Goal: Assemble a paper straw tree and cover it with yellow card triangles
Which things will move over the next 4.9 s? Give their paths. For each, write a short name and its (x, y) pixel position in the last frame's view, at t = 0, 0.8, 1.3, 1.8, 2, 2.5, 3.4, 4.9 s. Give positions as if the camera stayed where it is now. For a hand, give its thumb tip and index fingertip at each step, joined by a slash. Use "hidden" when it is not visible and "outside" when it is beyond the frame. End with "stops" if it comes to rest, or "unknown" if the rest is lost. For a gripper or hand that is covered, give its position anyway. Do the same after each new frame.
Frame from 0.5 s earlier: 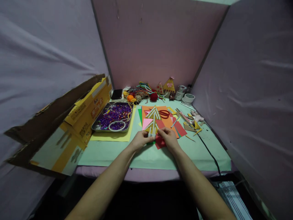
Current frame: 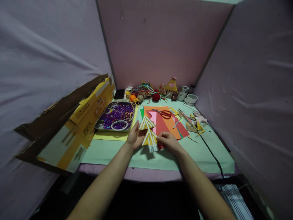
yellow card tree with white paper straws: (149, 133) (150, 144) (152, 149) (152, 151) (152, 150) (152, 151) (158, 150) (157, 151)
left hand: (140, 120)/(149, 122) (151, 129)/(151, 132) (155, 135)/(155, 138) (155, 136)/(154, 139) (155, 136)/(154, 138) (154, 135)/(154, 138) (156, 142)/(160, 136) (156, 144)/(161, 140)
right hand: (156, 137)/(159, 141) (159, 133)/(159, 132) (156, 136)/(156, 133) (156, 137)/(155, 135) (156, 137)/(155, 136) (156, 136)/(154, 136) (158, 134)/(157, 133) (161, 130)/(161, 134)

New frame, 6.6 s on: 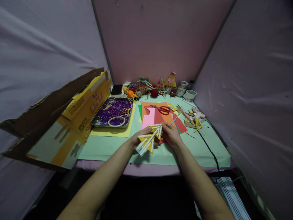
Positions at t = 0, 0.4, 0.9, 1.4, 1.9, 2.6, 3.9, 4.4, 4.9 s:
yellow card tree with white paper straws: (151, 138) (147, 137) (147, 144) (149, 148) (149, 148) (149, 148) (149, 148) stops
left hand: (153, 128)/(158, 129) (150, 126)/(158, 130) (153, 135)/(158, 136) (156, 139)/(159, 139) (155, 139)/(159, 136) stops
right hand: (162, 124)/(162, 125) (161, 125)/(160, 125) (157, 131)/(153, 128) (155, 133)/(151, 131) (156, 133)/(152, 132) (156, 133)/(153, 132) (155, 134)/(152, 132) (156, 134)/(152, 132) (155, 135)/(153, 134)

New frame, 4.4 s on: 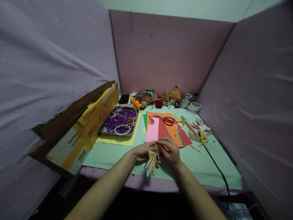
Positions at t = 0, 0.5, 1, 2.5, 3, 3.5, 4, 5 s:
yellow card tree with white paper straws: (152, 159) (153, 162) (151, 163) (158, 158) stops
left hand: (158, 149)/(162, 146) (159, 151)/(162, 146) (159, 157)/(164, 151) (161, 156)/(163, 136) stops
right hand: (160, 145)/(156, 143) (159, 146)/(157, 144) (161, 148)/(158, 140) (166, 140)/(167, 137) stops

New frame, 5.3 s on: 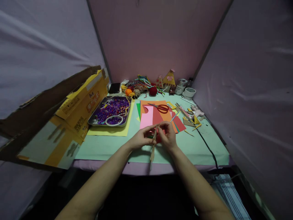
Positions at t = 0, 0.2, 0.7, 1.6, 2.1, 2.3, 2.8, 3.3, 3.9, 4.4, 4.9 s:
yellow card tree with white paper straws: (153, 147) (153, 144) (149, 137) (145, 135) (147, 138) (147, 138) (147, 139) (147, 139) (147, 139) (147, 136) (140, 136)
left hand: (156, 144)/(158, 125) (156, 140)/(156, 122) (150, 130)/(150, 118) (146, 130)/(150, 122) (149, 132)/(152, 124) (149, 132)/(152, 125) (150, 132)/(153, 127) (150, 133)/(153, 127) (150, 132)/(153, 126) (149, 130)/(152, 124) (141, 128)/(149, 121)
right hand: (159, 128)/(160, 127) (161, 129)/(161, 128) (197, 101)/(199, 101) (153, 122)/(153, 119) (153, 125)/(153, 121) (153, 126)/(152, 122) (154, 125)/(152, 122) (154, 125)/(152, 122) (154, 124)/(154, 122) (160, 123)/(157, 121) (194, 100)/(197, 101)

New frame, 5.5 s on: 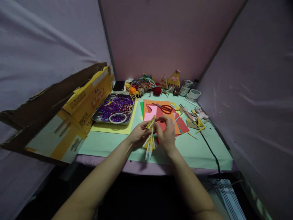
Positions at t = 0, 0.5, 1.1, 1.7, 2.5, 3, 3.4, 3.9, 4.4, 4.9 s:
yellow card tree with white paper straws: (151, 136) (153, 139) (154, 139) (154, 140) stops
left hand: (153, 132)/(156, 123) (157, 134)/(157, 124) (157, 134)/(157, 124) (157, 135)/(158, 125) (157, 136)/(159, 126) (158, 137)/(160, 127) (158, 137)/(160, 126) (154, 137)/(160, 129) (156, 139)/(160, 132) (156, 139)/(160, 132)
right hand: (157, 123)/(158, 120) (158, 124)/(157, 123) (159, 124)/(159, 123) (159, 125)/(159, 124) (161, 124)/(161, 124) (160, 125)/(161, 124) (160, 125)/(162, 124) (162, 126)/(165, 118) stops

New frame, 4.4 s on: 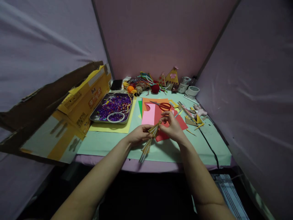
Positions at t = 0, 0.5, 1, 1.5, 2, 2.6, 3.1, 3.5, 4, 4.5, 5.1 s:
left hand: (153, 137)/(158, 130) (153, 137)/(158, 130) (152, 137)/(158, 130) (150, 133)/(156, 126) (150, 130)/(152, 121) (152, 131)/(156, 125) (153, 131)/(156, 123) (154, 132)/(156, 123) (154, 134)/(156, 123) stops
right hand: (160, 125)/(162, 116) (160, 125)/(162, 117) (160, 125)/(161, 117) (161, 123)/(163, 115) (158, 124)/(159, 120) (157, 123)/(159, 122) (158, 124)/(160, 121) (158, 124)/(159, 122) (160, 123)/(162, 122) stops

